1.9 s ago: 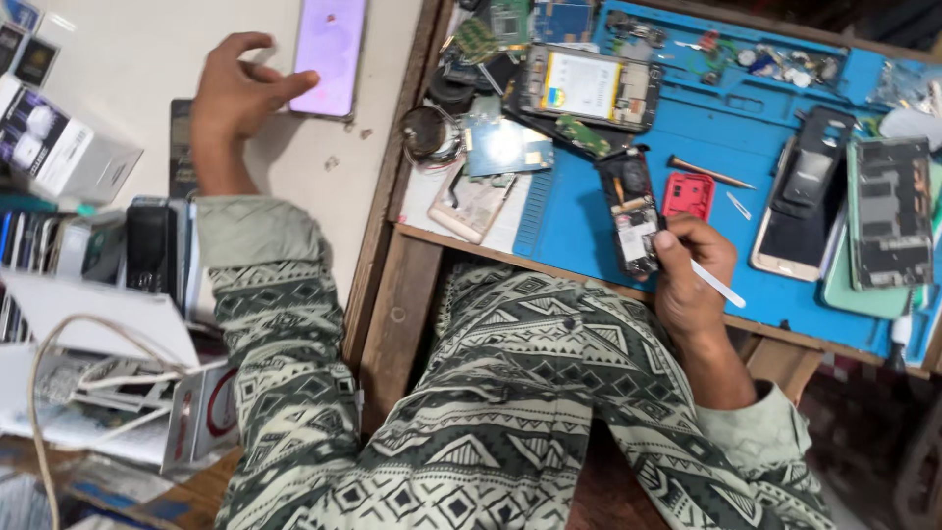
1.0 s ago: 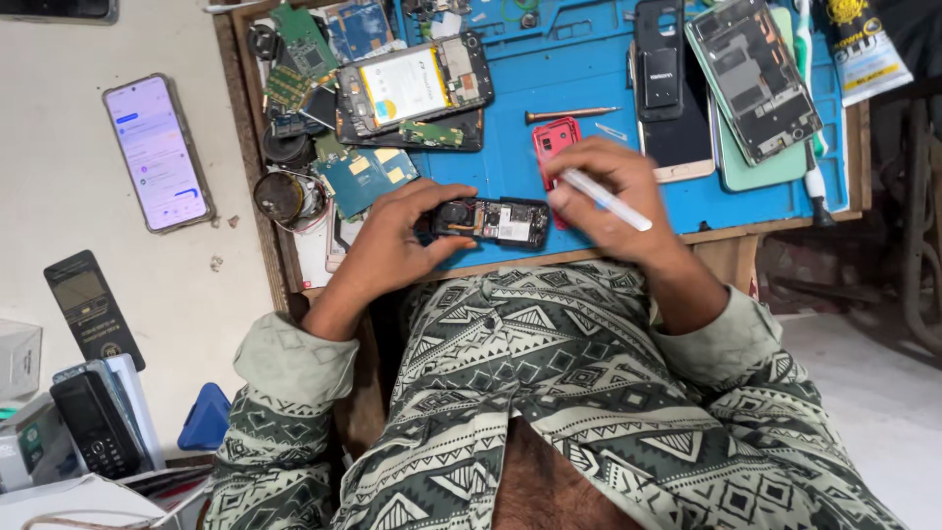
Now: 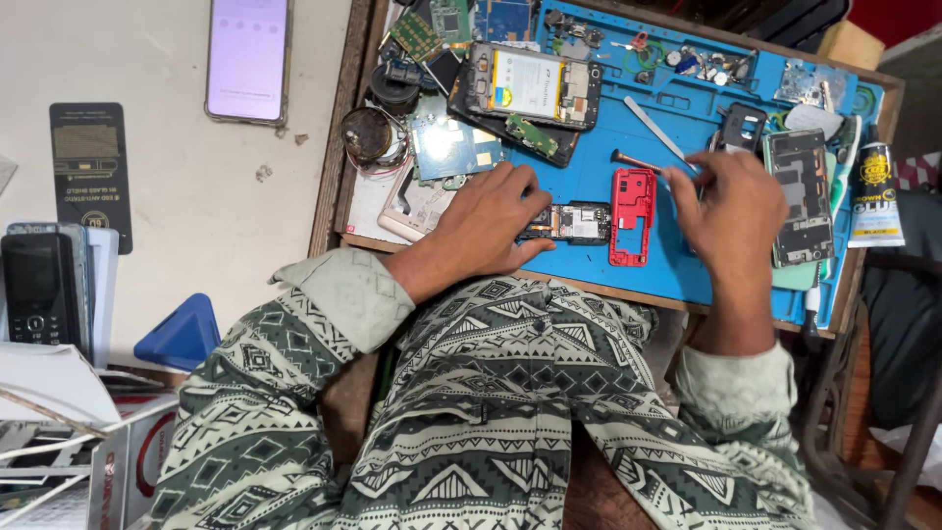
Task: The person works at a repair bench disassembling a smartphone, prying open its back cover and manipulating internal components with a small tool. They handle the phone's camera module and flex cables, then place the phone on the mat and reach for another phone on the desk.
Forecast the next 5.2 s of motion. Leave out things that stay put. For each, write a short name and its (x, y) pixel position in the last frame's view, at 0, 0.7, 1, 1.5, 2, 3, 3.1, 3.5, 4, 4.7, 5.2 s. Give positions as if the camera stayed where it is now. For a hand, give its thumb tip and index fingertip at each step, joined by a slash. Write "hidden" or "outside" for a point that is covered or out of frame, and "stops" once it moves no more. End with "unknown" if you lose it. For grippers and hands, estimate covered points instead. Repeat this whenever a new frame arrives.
opened black phone with exposed circuit board: (565, 222) (571, 212) (567, 212) (561, 213) (561, 195) (590, 194) stops
left hand: (546, 253)/(540, 206) (552, 241)/(549, 192) (552, 241)/(541, 197) (543, 244)/(538, 199) (550, 228)/(549, 190) (569, 196)/(587, 187) (571, 197)/(590, 191) (576, 206)/(598, 183) (578, 211)/(597, 185) stops
right hand: (668, 176)/(691, 164) (674, 203)/(670, 181) (670, 194)/(669, 180) (669, 194)/(671, 185) (685, 176)/(691, 170) (623, 194)/(631, 184) (616, 198)/(625, 188) (596, 207)/(602, 196) (589, 211)/(593, 203) stops

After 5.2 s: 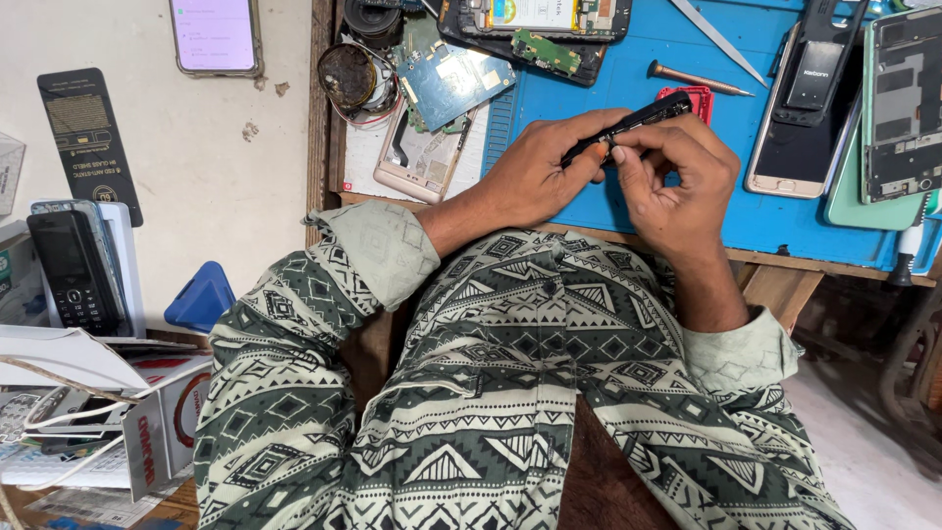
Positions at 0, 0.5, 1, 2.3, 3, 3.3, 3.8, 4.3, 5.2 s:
right hand: (622, 147)/(624, 136) (620, 145)/(625, 136) (624, 144)/(626, 136) (624, 135)/(625, 128) (630, 133)/(630, 115) (634, 141)/(636, 131) (636, 151)/(635, 141) stops

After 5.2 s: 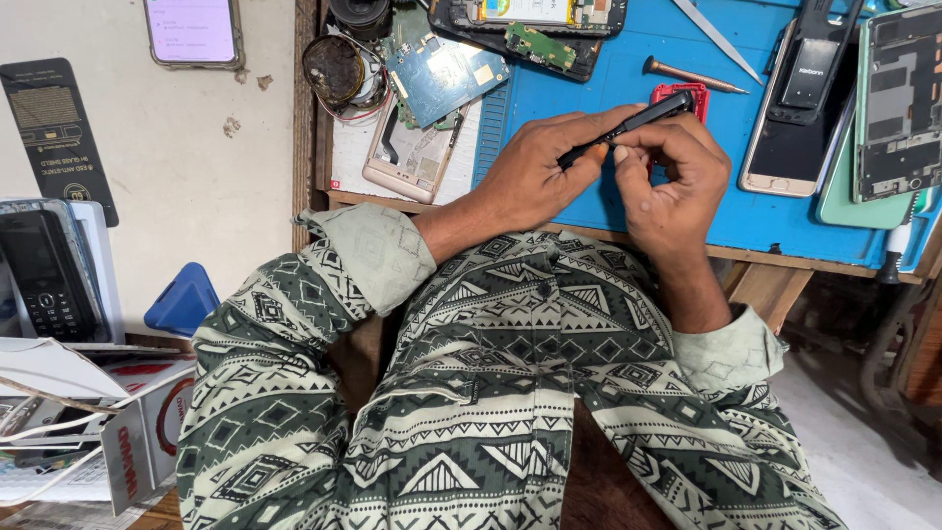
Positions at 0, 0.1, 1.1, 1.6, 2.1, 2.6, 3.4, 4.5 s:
left hand: (607, 154)/(636, 105) (606, 153)/(634, 107) (608, 151)/(634, 103) (611, 153)/(637, 102) (606, 157)/(635, 99) (593, 153)/(625, 86) (597, 144)/(619, 100) (602, 152)/(624, 109)

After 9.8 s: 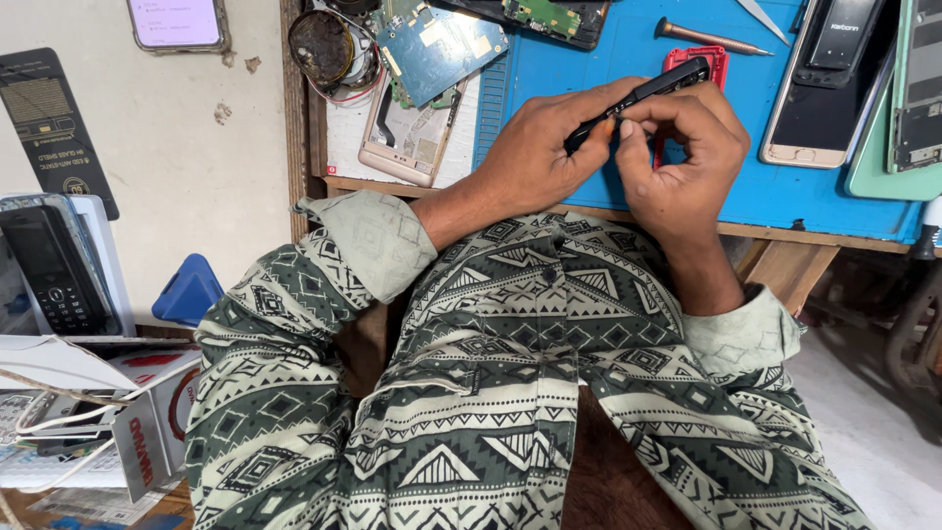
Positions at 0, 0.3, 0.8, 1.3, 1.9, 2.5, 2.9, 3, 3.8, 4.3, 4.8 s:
left hand: (614, 132)/(641, 77) (614, 133)/(639, 80) (613, 131)/(641, 79) (615, 128)/(642, 76) (613, 120)/(637, 71) (581, 88)/(625, 77) (579, 86)/(624, 79) (583, 90)/(623, 77) (614, 118)/(642, 72) stops
right hand: (631, 121)/(633, 116) (628, 122)/(630, 114) (626, 124)/(631, 118) (624, 126)/(626, 118) (654, 110)/(656, 107) (696, 106)/(711, 96) (689, 108)/(699, 94) (687, 106)/(699, 85) (634, 116)/(635, 110) stops

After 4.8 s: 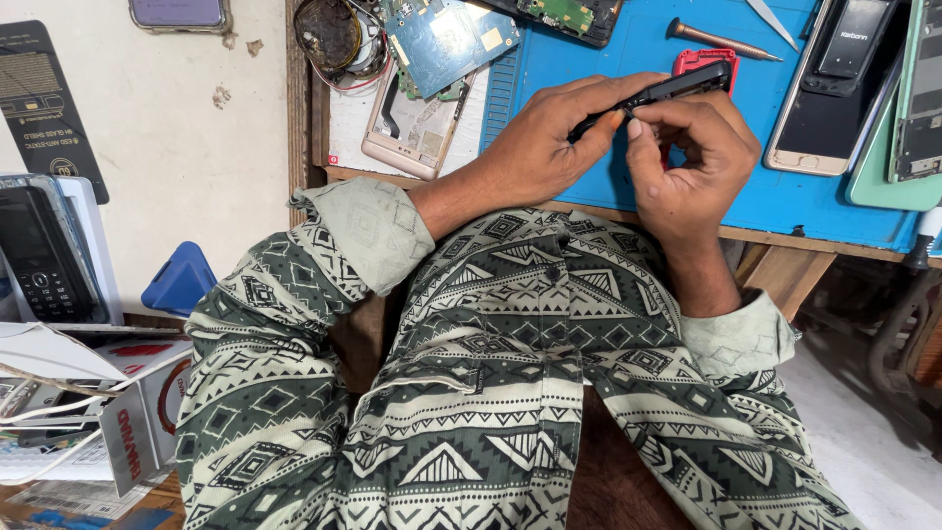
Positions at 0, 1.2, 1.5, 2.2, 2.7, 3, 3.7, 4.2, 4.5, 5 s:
left hand: (623, 119)/(656, 74) (623, 118)/(649, 73) (624, 119)/(647, 75) (619, 116)/(646, 73) (617, 119)/(649, 69) (614, 119)/(646, 70) (614, 116)/(645, 69) (604, 99)/(647, 89) (600, 99)/(645, 88) (614, 104)/(641, 68)
right hand: (638, 122)/(642, 113) (628, 118)/(635, 108) (626, 117)/(634, 107) (633, 117)/(644, 109) (627, 117)/(637, 109) (625, 119)/(635, 111) (635, 123)/(645, 118) (707, 113)/(726, 104) (702, 119)/(723, 110) (722, 108)/(741, 98)

